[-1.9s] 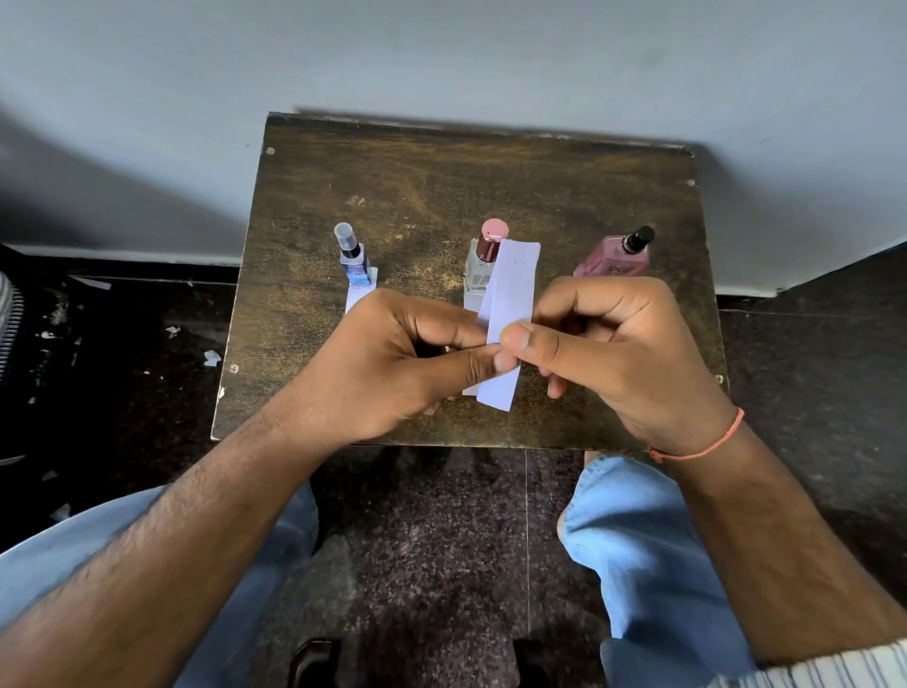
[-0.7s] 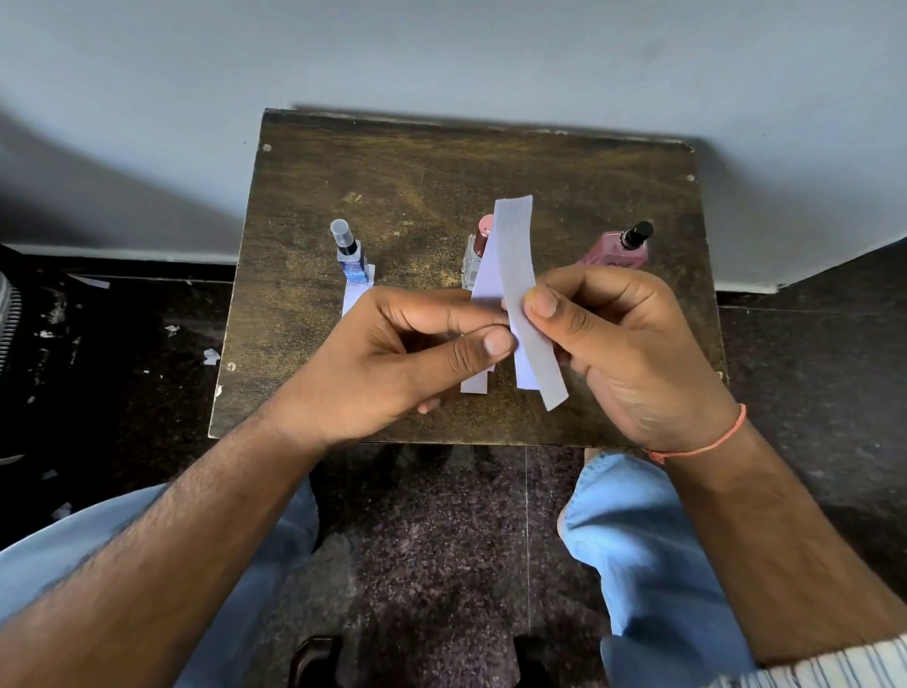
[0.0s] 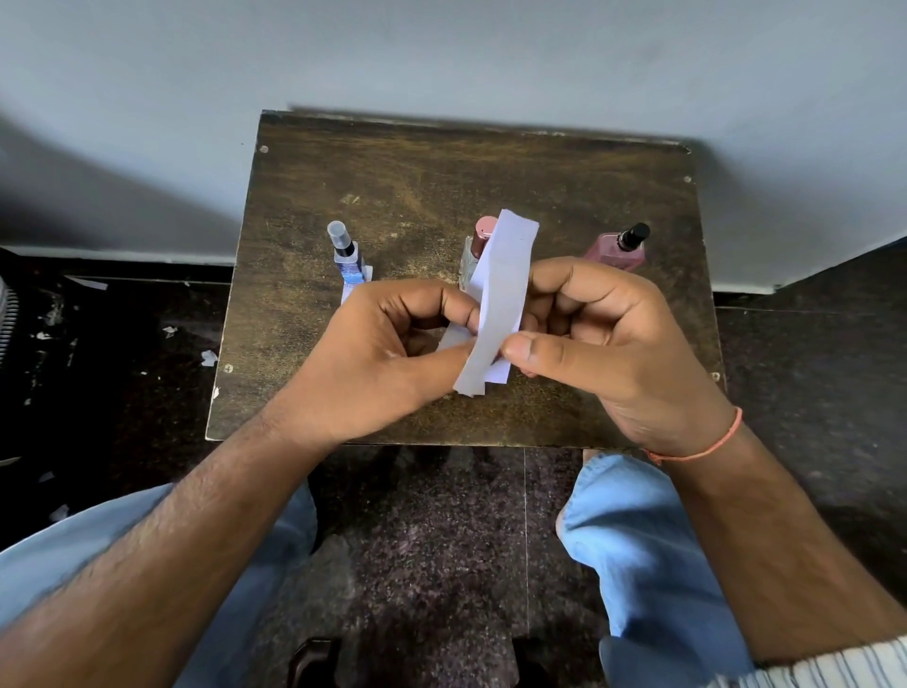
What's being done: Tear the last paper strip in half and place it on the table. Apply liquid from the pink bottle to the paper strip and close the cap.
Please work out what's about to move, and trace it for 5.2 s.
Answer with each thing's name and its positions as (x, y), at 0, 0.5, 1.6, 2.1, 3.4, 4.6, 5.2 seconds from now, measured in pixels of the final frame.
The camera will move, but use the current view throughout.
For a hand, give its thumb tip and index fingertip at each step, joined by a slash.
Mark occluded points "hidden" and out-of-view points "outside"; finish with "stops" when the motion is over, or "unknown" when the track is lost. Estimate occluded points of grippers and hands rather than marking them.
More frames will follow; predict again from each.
white paper strip: (500, 304) (508, 343) (513, 371) (538, 382) (501, 371) (500, 359) (499, 350)
white paper strip: (482, 288) (481, 337) (513, 422) (564, 432) (689, 333) (690, 323) (690, 323)
pink perfume bottle: (615, 251) (615, 251) (615, 251) (615, 251) (615, 251) (589, 314) (568, 317)
left hand: (491, 359)/(490, 345) (496, 379)/(472, 374) (488, 342)/(500, 309) (515, 350)/(529, 306) (530, 357)/(533, 288) (511, 347)/(513, 276) (503, 340)/(501, 266)
right hand: (508, 351)/(506, 298) (518, 309)/(529, 281) (516, 350)/(525, 338) (559, 366)/(570, 358) (692, 283)/(707, 250) (596, 275)/(546, 295) (572, 267)/(546, 314)

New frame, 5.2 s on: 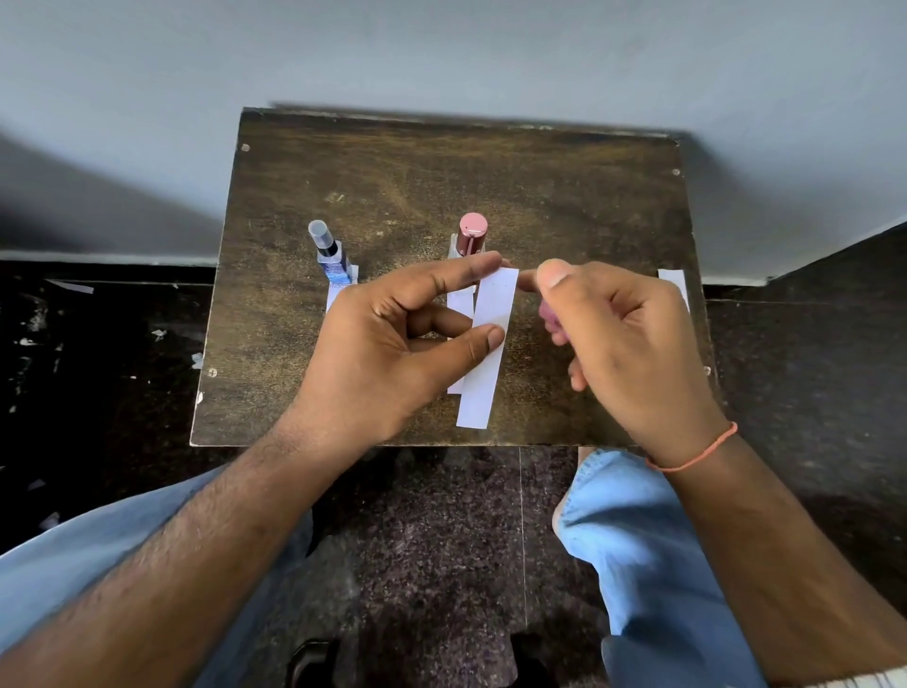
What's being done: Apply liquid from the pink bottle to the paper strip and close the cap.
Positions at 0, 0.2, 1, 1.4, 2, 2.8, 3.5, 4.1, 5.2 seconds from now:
white paper strip: (486, 349) (487, 350) (484, 350) (483, 350) (468, 345) (421, 329) (386, 334) (410, 338) (505, 366)
pink perfume bottle: (553, 315) (587, 316) (585, 315) (586, 310) (595, 291) (591, 307) stops
metallic pink bottle cap: hidden hidden hidden hidden hidden hidden (419, 355) (467, 340) (627, 283)
left hand: (490, 339)/(486, 264) (492, 339)/(488, 262) (490, 341)/(486, 264) (490, 341)/(484, 264) (476, 334)/(473, 261) (432, 316)/(425, 244) (391, 321)/(384, 251) (417, 330)/(410, 256) (508, 363)/(519, 293)
right hand: (557, 263)/(532, 312) (548, 278)/(522, 286) (548, 277)/(516, 285) (550, 275)/(519, 290) (584, 300)/(582, 268) (584, 313)/(611, 228) (416, 376)/(427, 327) (478, 334)/(487, 314) (624, 293)/(633, 266)

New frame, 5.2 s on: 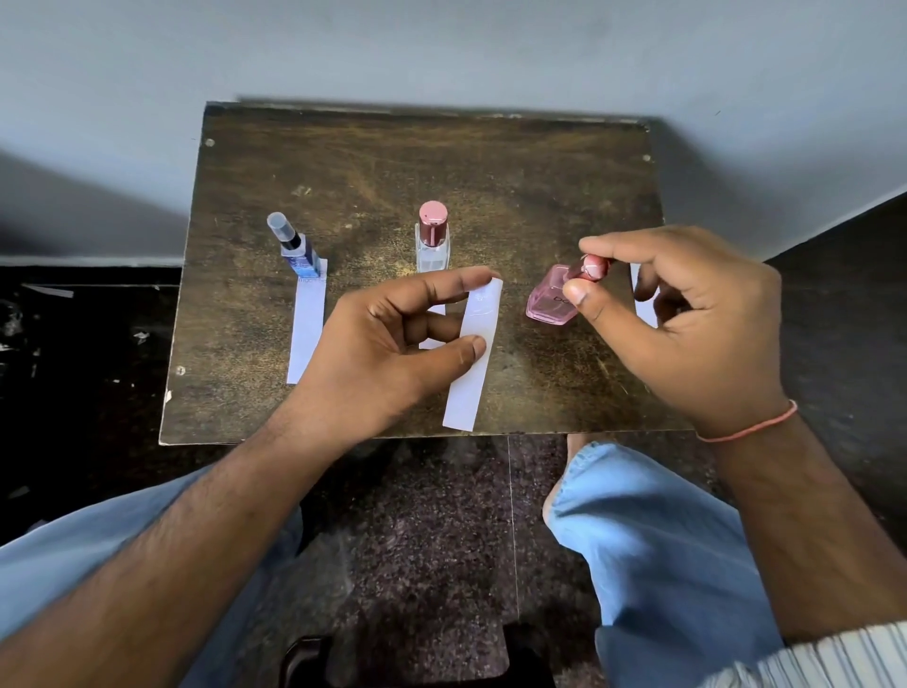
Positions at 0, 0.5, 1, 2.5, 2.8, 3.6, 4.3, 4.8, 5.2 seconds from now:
white paper strip: (472, 355) (480, 354) (515, 356) (558, 316) (563, 318) stops
pink perfume bottle: (558, 294) (558, 294) (597, 261) (665, 256) (662, 258) (645, 252) (622, 247) (605, 239) (582, 249)
metallic pink bottle cap: (591, 268) (590, 266) (635, 228) (708, 222) (703, 224) (683, 222) (657, 216) (634, 210) (608, 219)
left hand: (475, 352)/(484, 281) (481, 352)/(487, 278) (513, 359)/(530, 285) (529, 320)/(563, 281) (549, 328)/(565, 273) (573, 350)/(560, 276) (569, 344)/(556, 268) (564, 346)/(566, 283) (556, 367)/(563, 308)
right hand: (588, 278)/(597, 251) (582, 282)/(585, 255) (594, 276)/(618, 219) (663, 263)/(692, 218) (658, 265)/(685, 218) (642, 260)/(670, 211) (619, 260)/(644, 218) (613, 251)/(625, 204) (594, 259)/(596, 212)

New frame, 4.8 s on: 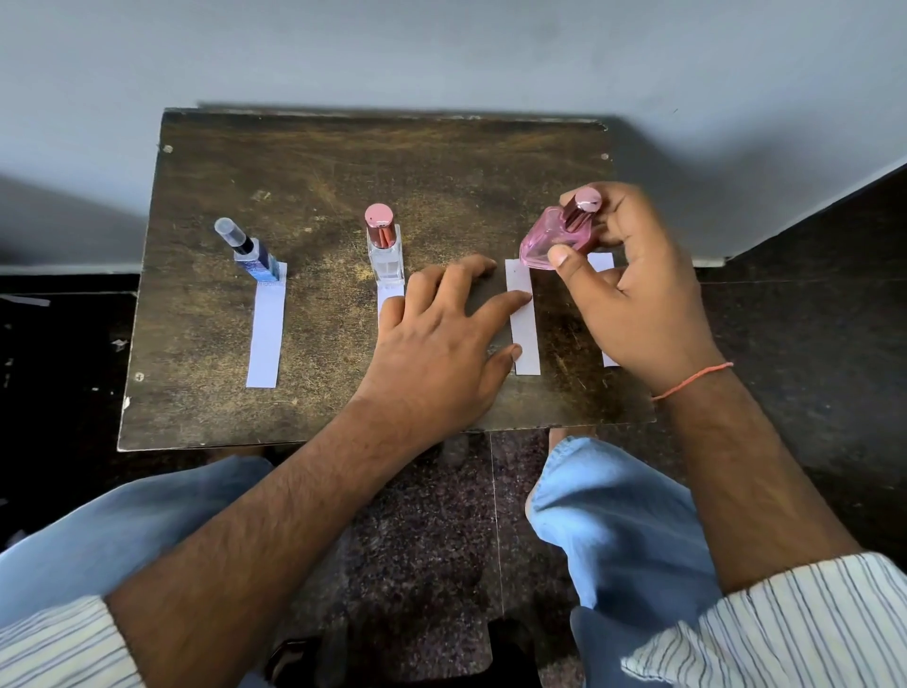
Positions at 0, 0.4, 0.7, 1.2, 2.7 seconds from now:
white paper strip: (602, 265) (602, 265) (602, 265) (602, 265) (609, 311)
pink perfume bottle: (556, 237) (534, 248) (530, 249) stops
metallic pink bottle cap: (581, 209) (557, 218) (551, 219) stops
left hand: (520, 344)/(523, 282) (513, 364)/(520, 306) stops
right hand: (563, 249)/(573, 203) (546, 257)/(545, 211) (541, 260)/(541, 215) (536, 260)/(537, 214) (614, 348)/(601, 279)

